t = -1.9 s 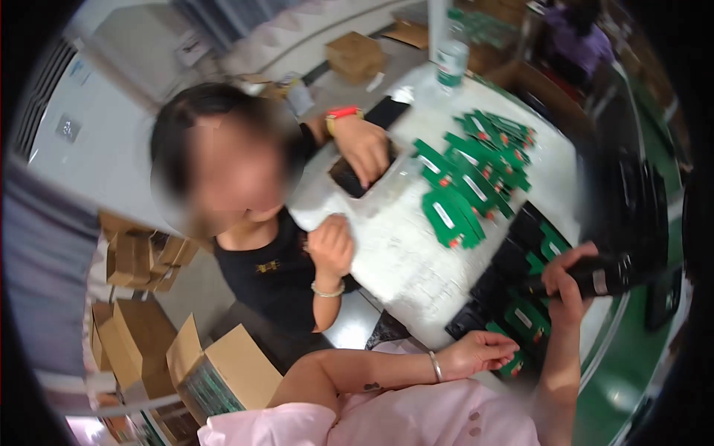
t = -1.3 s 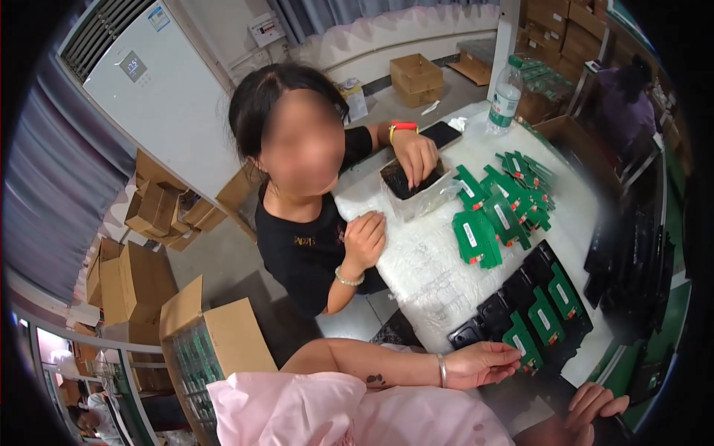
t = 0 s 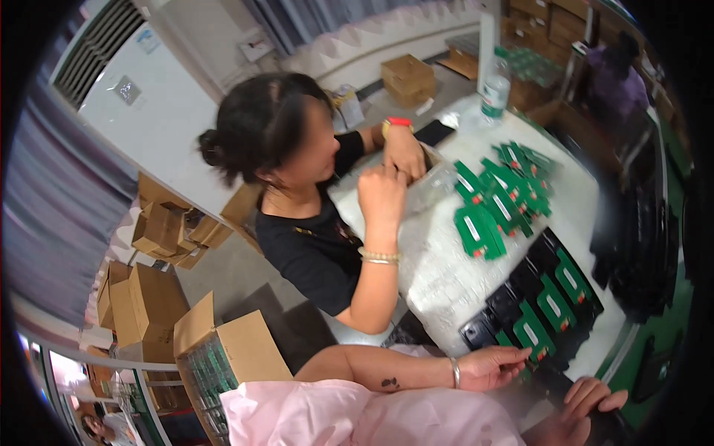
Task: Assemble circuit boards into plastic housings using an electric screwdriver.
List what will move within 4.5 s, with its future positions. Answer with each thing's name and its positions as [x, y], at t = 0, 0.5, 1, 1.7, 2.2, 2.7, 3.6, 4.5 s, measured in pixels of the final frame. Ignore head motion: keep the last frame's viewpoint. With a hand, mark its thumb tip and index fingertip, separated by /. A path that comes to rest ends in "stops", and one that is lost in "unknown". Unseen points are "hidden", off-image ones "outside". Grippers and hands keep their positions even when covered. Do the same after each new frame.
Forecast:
black electric screwdriver: [585, 409] [585, 374] [578, 360] [575, 377] [569, 389] [576, 345] [570, 381] [559, 330]
left hand: [525, 348]/[526, 357] [491, 372]/[497, 384] [489, 377]/[485, 385] [493, 355]/[498, 356] [497, 351]/[504, 361] [490, 366]/[498, 372] [495, 350]/[501, 355] [494, 367]/[499, 368]
right hand: [590, 419]/[610, 394] [574, 376]/[587, 357] [558, 355]/[575, 337] [570, 407]/[593, 382] [561, 430]/[582, 397] [566, 334]/[575, 323] [559, 409]/[585, 395] [526, 314]/[544, 308]

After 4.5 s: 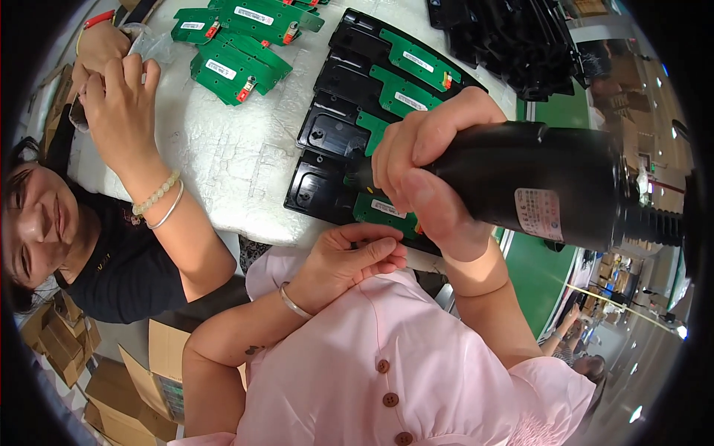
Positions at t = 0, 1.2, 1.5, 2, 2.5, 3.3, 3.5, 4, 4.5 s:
black electric screwdriver: [485, 181] [496, 281] [488, 253] [481, 250] [510, 319] [502, 267] [500, 272] [495, 255] [507, 262]
small black screws: hidden [363, 261] hidden hidden hidden hidden hidden [348, 259] [357, 253]
left hand: [386, 240]/[395, 235] [365, 231]/[391, 233] [365, 248]/[385, 254] [358, 239]/[367, 237] [367, 233]/[381, 239] [371, 264]/[378, 265] [369, 259]/[377, 256] [370, 260]/[381, 252] [379, 246]/[390, 242]
right hand: [393, 170]/[428, 143] [494, 323]/[531, 276] [466, 253]/[487, 212] [456, 266]/[490, 232] [517, 391]/[550, 354] [486, 273]/[510, 237] [488, 291]/[518, 250] [477, 279]/[504, 242] [500, 297]/[530, 257]

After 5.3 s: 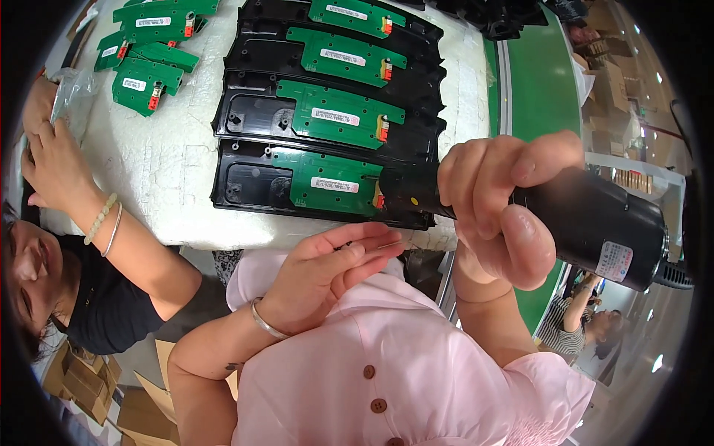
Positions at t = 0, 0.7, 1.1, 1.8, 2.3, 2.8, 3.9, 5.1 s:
black electric screwdriver: [524, 212] [515, 189] [551, 273] [547, 235] [519, 145] [543, 206] [536, 215] [566, 200]
small black screws: [325, 246] [334, 246] [349, 248] [378, 251] [346, 243] hidden [331, 256] [339, 212]
left hand: [362, 233]/[386, 225] [358, 242]/[373, 241] [354, 224]/[366, 213] [371, 215]/[400, 221] [372, 237]/[389, 238] [363, 222]/[376, 218] [359, 252]/[376, 246] [362, 207]/[386, 217]
right hand: [518, 216]/[530, 156] [493, 189]/[508, 146] [579, 347]/[620, 297] [570, 278]/[605, 232] [500, 135]/[501, 92] [557, 237]/[589, 180] [510, 233]/[536, 186] [569, 209]/[583, 158]

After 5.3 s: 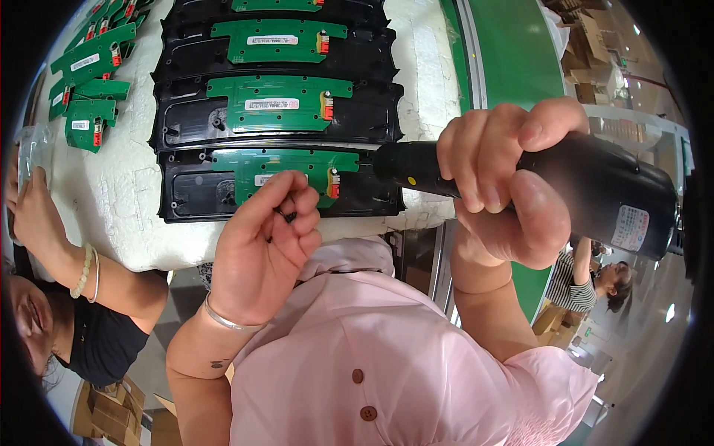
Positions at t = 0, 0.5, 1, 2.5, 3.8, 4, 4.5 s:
black electric screwdriver: [530, 184] [525, 161] [518, 82] [458, 58] [470, 72] [434, 58] [467, 78]
black housing with green circuit board: [281, 182] [281, 182] [281, 182] [281, 182] [295, 188] [270, 183] [265, 103]
left hand: [276, 180]/[303, 185] [284, 175]/[316, 173] [227, 169]/[238, 209] [23, 171]/[24, 174] [263, 220]/[243, 159] [262, 225]/[273, 151] [239, 96]/[237, 50]
right hand: [526, 185]/[537, 114] [504, 153]/[512, 108] [531, 60]/[519, 42] [442, 63]/[439, 52] [468, 93]/[478, 77] [428, 74]/[452, 41] [336, 132]/[334, 56]

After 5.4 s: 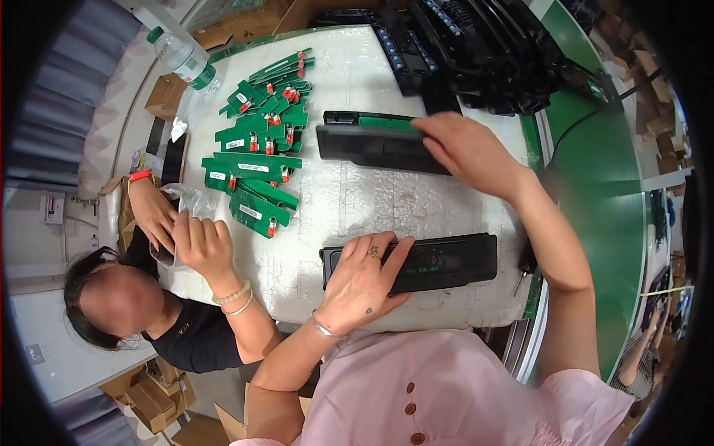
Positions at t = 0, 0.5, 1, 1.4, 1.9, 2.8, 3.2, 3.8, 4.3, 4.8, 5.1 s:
black housing with green circuit board: [409, 265] [443, 214] [436, 227] hidden hidden hidden hidden hidden hidden hidden hidden
black housing with green circuit board: [388, 151] [368, 139] [400, 258] [391, 266] [390, 280] [591, 259] [593, 342] [610, 355] stops
black housing with button row: hidden hidden hidden hidden hidden [449, 23] [449, 23] [444, 18] [443, 28] [442, 26] [415, 18]
left hand: [402, 292]/[409, 239] [423, 267]/[426, 214] [374, 267]/[383, 218] [373, 266]/[389, 230] [385, 280]/[403, 231] [488, 157]/[475, 110] [422, 15]/[399, 9] [418, 17]/[411, 23] [424, 22]/[413, 27] [430, 16]/[419, 21] [399, 12]/[398, 17]
right hand: [427, 149]/[424, 127] [421, 151]/[405, 103] [439, 268]/[418, 204] [455, 287]/[432, 213] [445, 310]/[431, 232] [583, 289]/[603, 239] [598, 339]/[601, 338] [596, 115]/[598, 91] [485, 22]/[493, 7] [482, 34]/[480, 23] [482, 41]/[491, 32]

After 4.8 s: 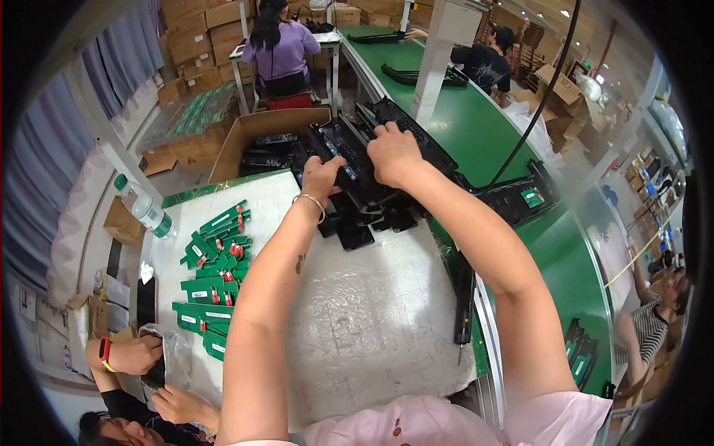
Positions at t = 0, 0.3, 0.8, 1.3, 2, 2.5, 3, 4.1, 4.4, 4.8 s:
black housing with button row: [351, 165] [327, 168] [357, 333] [368, 347] [384, 375] stops
black housing with button row: hidden hidden [363, 311] [372, 324] [379, 341] stops
black housing with button row: hidden hidden [325, 209] [325, 209] [325, 209] [318, 189] [370, 271] [372, 314] stops
black housing with button row: hidden hidden [351, 180] [351, 180] [351, 180] [351, 180] [351, 180] [345, 177] [342, 172] [297, 195]
left hand: [340, 158]/[333, 163] [314, 163]/[314, 168] [349, 320]/[362, 311] [365, 368]/[377, 326] [351, 312]/[342, 284] [326, 179]/[305, 191] [332, 311]/[331, 262] [331, 171]/[323, 167] [336, 167]/[325, 174] [270, 198]/[276, 182]
right hand: [383, 165]/[381, 154] [384, 172]/[391, 159] [419, 347]/[402, 344] [441, 341]/[429, 340] [398, 319]/[380, 308] [392, 294]/[379, 282] [449, 213]/[440, 209] [380, 180]/[373, 163] [377, 188]/[372, 178] [412, 180]/[409, 159]

